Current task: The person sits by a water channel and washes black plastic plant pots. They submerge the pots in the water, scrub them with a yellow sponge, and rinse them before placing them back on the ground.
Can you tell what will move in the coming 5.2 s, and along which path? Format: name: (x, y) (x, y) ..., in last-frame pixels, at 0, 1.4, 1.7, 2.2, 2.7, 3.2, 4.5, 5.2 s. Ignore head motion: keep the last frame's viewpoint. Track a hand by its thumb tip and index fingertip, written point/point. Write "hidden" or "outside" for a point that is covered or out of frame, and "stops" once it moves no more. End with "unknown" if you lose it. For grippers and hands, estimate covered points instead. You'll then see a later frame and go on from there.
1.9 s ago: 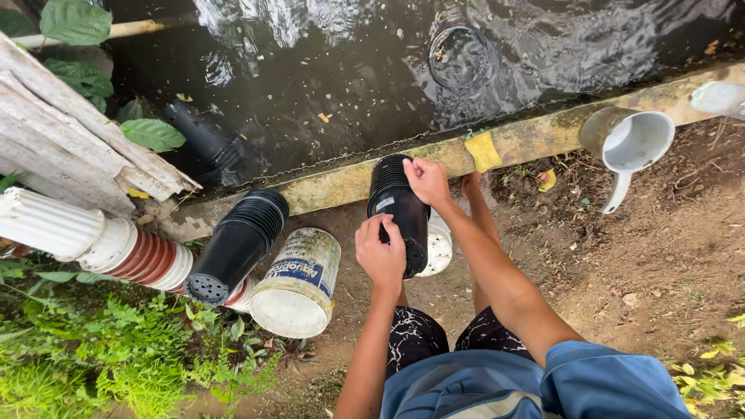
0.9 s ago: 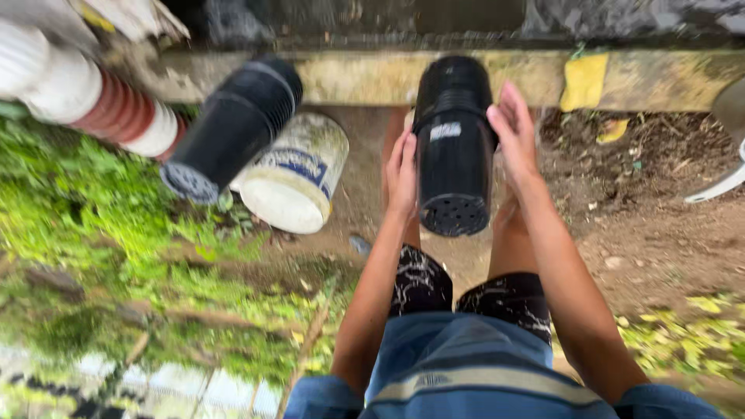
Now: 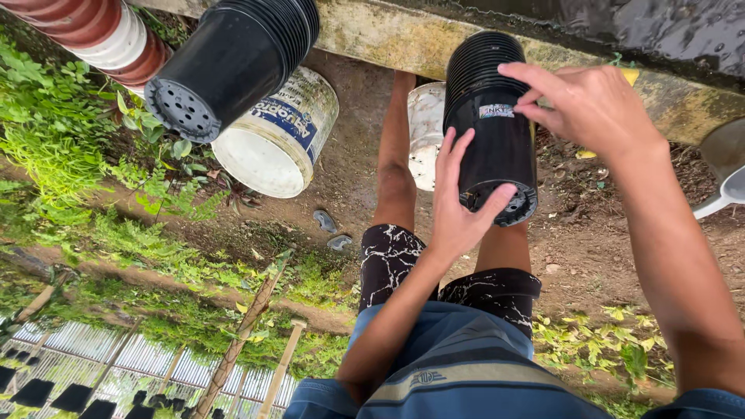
stack of black plastic plant pots: (490, 128) (484, 124) (482, 124) (484, 131) (486, 135) (484, 123) (481, 131) (473, 126)
left hand: (505, 191)/(464, 138) (511, 188)/(471, 140) (512, 190)/(471, 141) (512, 186)/(473, 139) (518, 187)/(477, 136) (523, 191)/(480, 140) (535, 192)/(487, 140) (536, 185)/(485, 130)
right hand: (520, 114)/(504, 72) (512, 103)/(494, 77) (508, 101)/(489, 74) (504, 111)/(482, 79) (511, 101)/(490, 80) (500, 105)/(486, 86) (491, 104)/(477, 89) (485, 104)/(473, 92)

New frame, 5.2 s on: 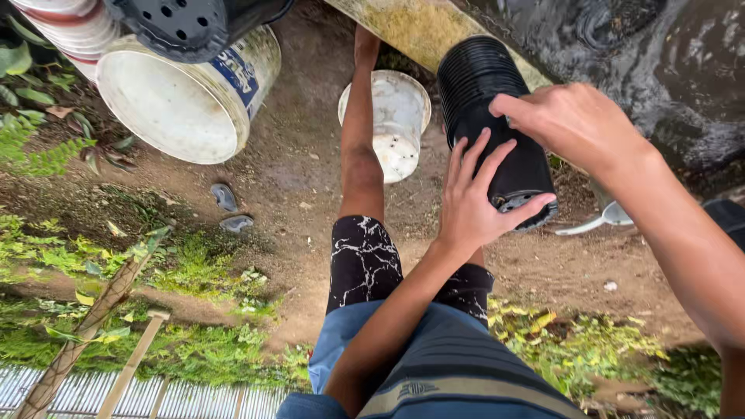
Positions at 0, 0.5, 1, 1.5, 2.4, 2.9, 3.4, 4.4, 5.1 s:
stack of black plastic plant pots: (496, 132) (488, 128) (494, 129) (496, 135) (498, 133) (496, 134) (497, 138) (503, 150) (489, 148)
left hand: (546, 197)/(512, 137) (546, 198)/(509, 143) (550, 198)/(513, 142) (552, 201)/(516, 144) (548, 207)/(514, 152) (547, 203)/(513, 148) (549, 204)/(515, 147) (518, 153)/(512, 120) (515, 133)/(511, 135)
right hand: (510, 114)/(505, 99) (506, 113)/(491, 99) (516, 113)/(505, 99) (515, 108)/(505, 95) (519, 114)/(508, 102) (517, 118)/(507, 106) (508, 113)/(502, 96) (551, 159)/(543, 144) (531, 175)/(522, 169)

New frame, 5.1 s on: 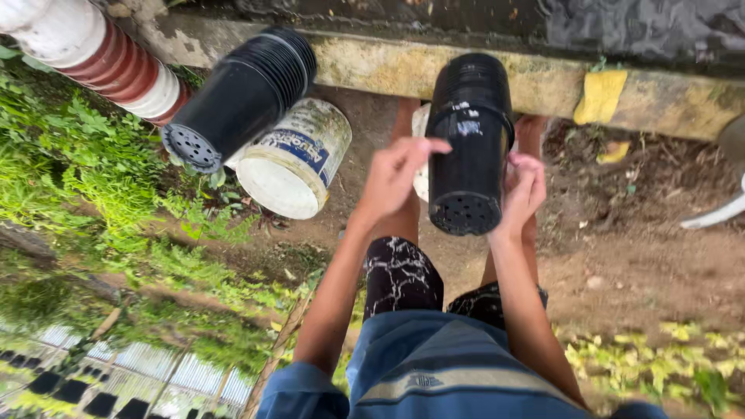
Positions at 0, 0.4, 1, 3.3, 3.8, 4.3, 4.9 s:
stack of black plastic plant pots: (469, 144) (478, 141) (459, 148) hidden (456, 39) (439, 26) (470, 20)
left hand: (428, 140)/(447, 137) (466, 127)/(483, 117) (428, 114)/(427, 97) unknown
right hand: (528, 159)/(517, 155) (522, 155)/(504, 144) (507, 128)/(506, 119) unknown

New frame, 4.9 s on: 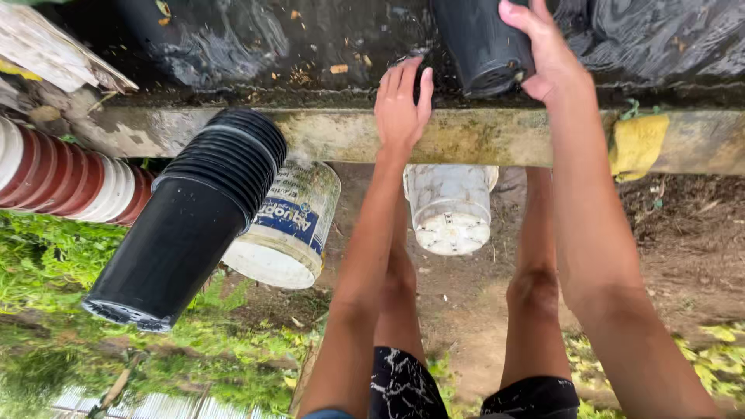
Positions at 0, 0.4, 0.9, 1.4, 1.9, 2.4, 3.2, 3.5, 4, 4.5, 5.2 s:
stack of black plastic plant pots: (483, 41) (498, 18) outside outside (497, 3) outside outside outside outside outside outside
left hand: (427, 73)/(419, 59) (432, 87)/(424, 82) (436, 86)/(427, 82) (436, 93)/(427, 88) (436, 101)/(428, 99) (434, 99)/(420, 93) (482, 144)/(449, 114) (487, 150)/(453, 115) outside outside outside
right hand: (505, 18)/outside (480, 25)/outside outside (512, 12)/outside outside outside outside outside outside outside outside

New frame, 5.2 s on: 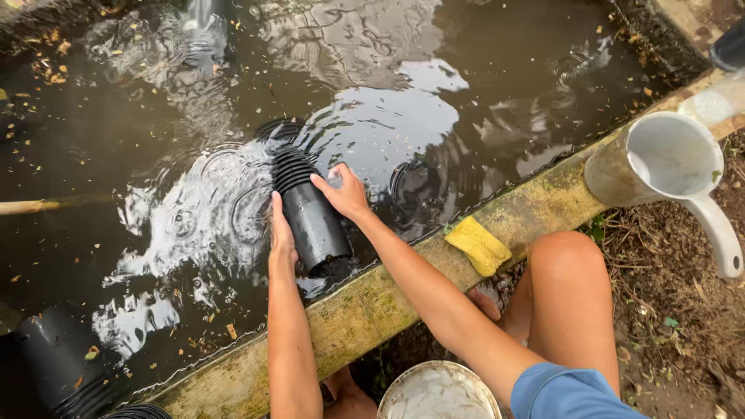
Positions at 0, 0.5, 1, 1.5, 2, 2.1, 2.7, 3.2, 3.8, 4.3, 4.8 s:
stack of black plastic plant pots: (310, 213) (316, 211) (323, 206) (316, 202) (315, 214) (313, 212) (307, 194) (314, 186) (330, 176) (360, 145) (405, 128)
left hand: (275, 192)/(298, 195) (273, 198)/(293, 201) (285, 204)/(283, 218) (297, 200)/(278, 217) (291, 209)/(275, 223) (284, 204)/(271, 213) (301, 203)/(288, 204) (332, 211)/(297, 190) (329, 201)/(311, 183) (363, 248)/(353, 251) (362, 245)/(351, 252)
right hand: (315, 177)/(334, 174) (324, 179)/(337, 181) (342, 177)/(349, 177) (316, 189)/(337, 171) (320, 193)/(333, 180) (323, 191)/(335, 178) (312, 213)/(332, 198) (328, 189)/(337, 184) (331, 172)/(364, 171) (378, 131)/(364, 146) (421, 122)/(427, 119)

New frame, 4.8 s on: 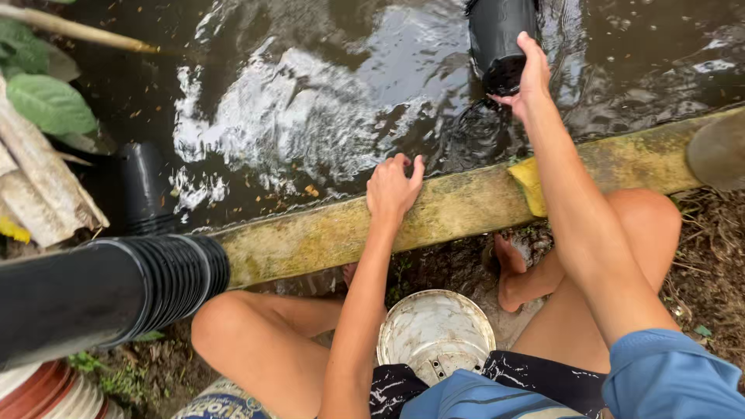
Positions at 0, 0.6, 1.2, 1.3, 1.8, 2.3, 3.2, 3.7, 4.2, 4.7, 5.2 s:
stack of black plastic plant pots: (503, 41) (541, 49) (562, 35) (565, 36) (589, 17) (601, 11) (535, 43) (501, 53) (446, 70) (401, 112) (389, 119)
left hand: (420, 157)/(405, 163) (416, 161)/(404, 171) (410, 160)/(399, 172) (411, 159)/(400, 171) (412, 160)/(403, 171) (409, 163)/(400, 174) (404, 157)/(397, 169) (402, 156)/(395, 165) (390, 128)/(387, 134) (367, 81)/(381, 99) (349, 90)/(367, 106)
right hand: (526, 36)/(530, 38) (553, 49)/(565, 63) (560, 55)/(582, 65) (559, 57)/(584, 64) (587, 36)/(612, 45) (606, 20)/(632, 30) (510, 78)/(547, 72) (490, 80)/(511, 71) (442, 97)/(469, 86) (399, 143)/(431, 117) (399, 88)/(404, 79)

